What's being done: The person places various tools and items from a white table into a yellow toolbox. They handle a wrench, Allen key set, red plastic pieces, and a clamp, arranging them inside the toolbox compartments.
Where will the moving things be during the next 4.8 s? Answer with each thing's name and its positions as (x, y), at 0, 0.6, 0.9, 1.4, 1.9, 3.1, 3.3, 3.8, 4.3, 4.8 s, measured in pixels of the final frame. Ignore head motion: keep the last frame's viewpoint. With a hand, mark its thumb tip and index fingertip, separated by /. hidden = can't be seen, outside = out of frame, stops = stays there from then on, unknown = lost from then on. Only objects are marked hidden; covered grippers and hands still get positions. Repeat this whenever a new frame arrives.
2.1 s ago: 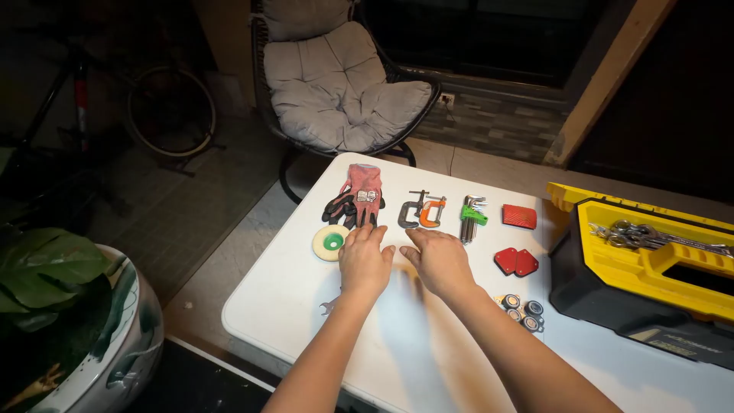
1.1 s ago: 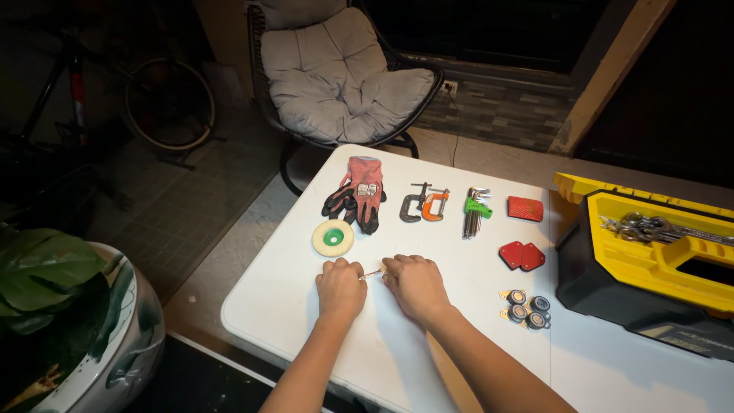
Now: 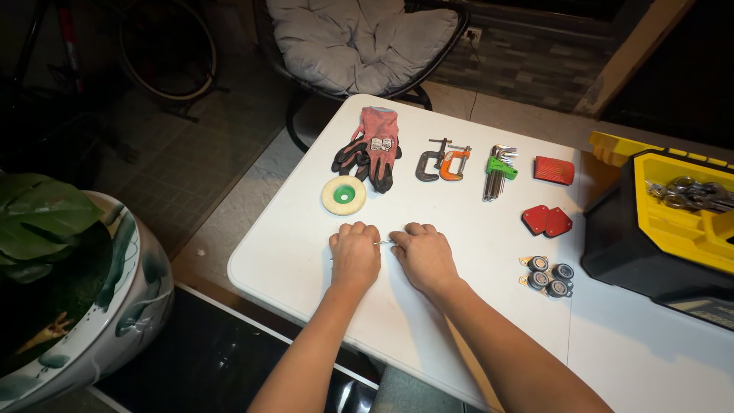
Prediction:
slim shiny silver wrench: (385, 243) (388, 244) (388, 235) (390, 233) (406, 223) (476, 194) (490, 191) (540, 183) (579, 180) (608, 181)
left hand: (375, 245)/(377, 242) (378, 245)/(380, 243) (381, 240)/(381, 234) (373, 247)/(373, 238) (391, 227)/(390, 220) (454, 196)/(449, 191) (466, 192)/(461, 188) (516, 185)/(518, 176) (555, 179)/(553, 175) (585, 179)/(582, 176)
right hand: (396, 249)/(394, 237) (398, 245)/(397, 244) (402, 239)/(401, 238) (414, 235)/(411, 233) (429, 224)/(426, 223) (502, 197)/(509, 193) (519, 193)/(523, 191) (571, 189)/(573, 183) (611, 186)/(611, 182) (643, 188)/(643, 187)

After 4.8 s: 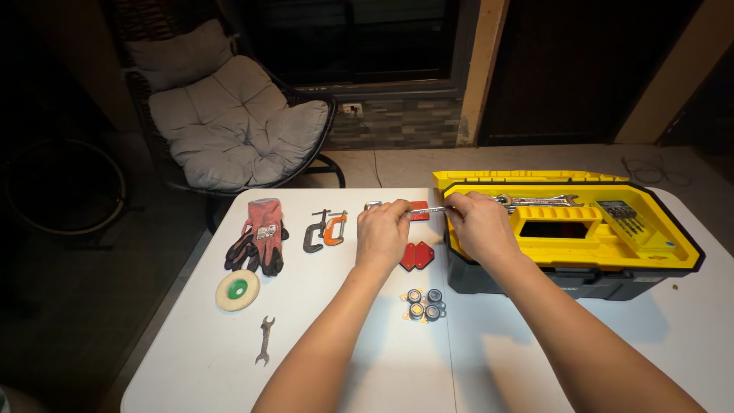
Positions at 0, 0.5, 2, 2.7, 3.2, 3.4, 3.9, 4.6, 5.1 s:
slim shiny silver wrench: (427, 210) (449, 204) (493, 197) (491, 205) (489, 203) (489, 204) (487, 211) stops
left hand: (408, 214)/(408, 212) (430, 207)/(429, 205) (473, 199)/(474, 197) (465, 211)/(469, 205) (462, 204)/(466, 197) (462, 205)/(465, 196) (458, 208)/(463, 196) (459, 208)/(464, 198) (471, 203)/(467, 201)
right hand: (448, 210)/(449, 208) (470, 206)/(471, 202) (513, 200)/(514, 198) (510, 205)/(510, 203) stops

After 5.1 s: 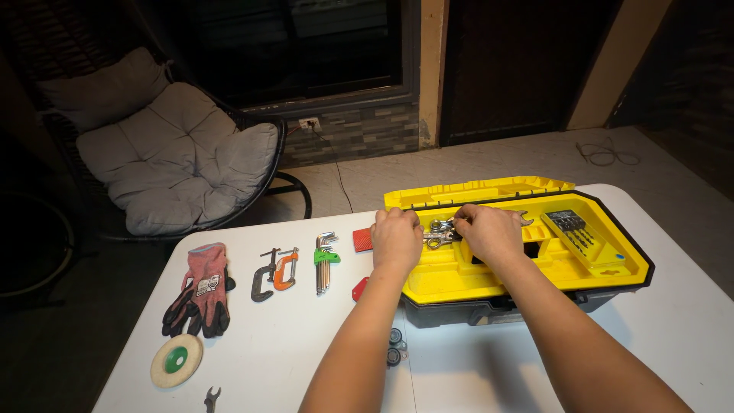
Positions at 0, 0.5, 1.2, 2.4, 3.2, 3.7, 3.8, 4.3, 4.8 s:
left hand: (420, 228)/(417, 224) (417, 234)/(412, 224) (388, 248)/(384, 237) (309, 293)/(302, 282) (272, 325)/(265, 312) (256, 338)/(249, 329) (252, 341)/(245, 332) (242, 349)/(235, 341) (229, 361)/(223, 355)
right hand: (458, 222)/(461, 221) (455, 220)/(462, 216) (417, 235)/(426, 227) (334, 284)/(342, 271) (294, 314)/(301, 303) (279, 327)/(287, 315) (277, 328)/(285, 316) (267, 335)/(273, 321) (253, 346)/(260, 333)

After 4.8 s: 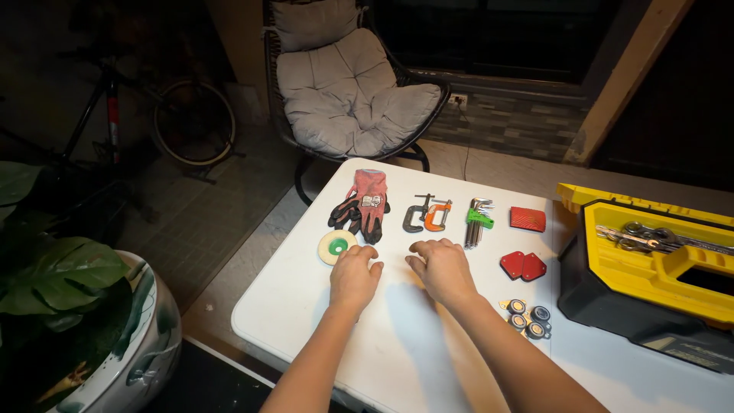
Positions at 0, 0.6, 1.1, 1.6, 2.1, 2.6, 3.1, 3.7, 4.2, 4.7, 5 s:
flat gray open-ended wrench: (359, 302) (359, 302) (356, 301) (357, 291) (357, 291) (362, 279) (374, 258) (399, 238) (440, 221) (479, 210) (499, 209)
left hand: (380, 265)/(374, 258) (362, 296)/(348, 297) (360, 295)/(348, 292) (358, 288)/(354, 289) (359, 300)/(354, 293) (363, 287)/(357, 282) (372, 265)/(367, 257) (396, 244)/(392, 238) (433, 229)/(430, 220) (468, 218)/(464, 211) (487, 217)/(483, 209)
right hand: (409, 260)/(414, 253) (385, 272)/(387, 267) (372, 292)/(367, 287) (370, 289)/(366, 288) (373, 290)/(372, 290) (377, 280)/(378, 280) (387, 260)/(391, 259) (410, 239)/(417, 240) (448, 227)/(454, 229) (485, 217)/(491, 219) (502, 216)/(508, 217)

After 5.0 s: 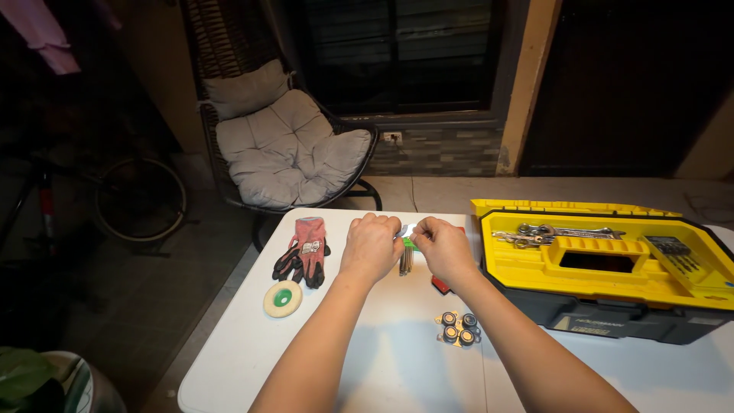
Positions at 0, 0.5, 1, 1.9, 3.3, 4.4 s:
flat gray open-ended wrench: (400, 233) (423, 227) (457, 224) (513, 221) (578, 223) (579, 237)
left hand: (398, 240)/(394, 235) (422, 235)/(418, 229) (455, 232)/(450, 226) (508, 228)/(504, 221) (575, 224)/(568, 222) (562, 232)/(562, 230)
right hand: (413, 237)/(420, 237) (437, 232)/(442, 232) (470, 229)/(475, 228) (524, 226)/(530, 227) (589, 227)/(596, 230) (593, 234)/(590, 235)

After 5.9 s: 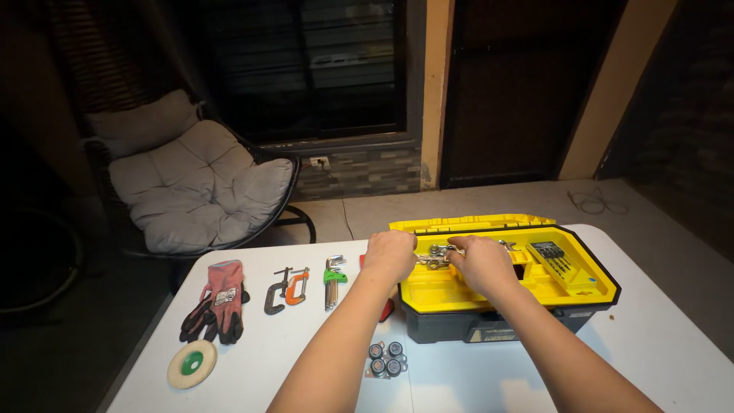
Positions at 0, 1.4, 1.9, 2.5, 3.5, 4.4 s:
left hand: (408, 256)/(410, 250) (348, 281)/(345, 277) (337, 285)/(333, 282) (334, 296)/(327, 285) (340, 297)/(327, 289) (344, 292)/(328, 293)
right hand: (449, 254)/(452, 242) (354, 281)/(354, 262) (349, 286)/(352, 268) (349, 300)/(350, 278) stops

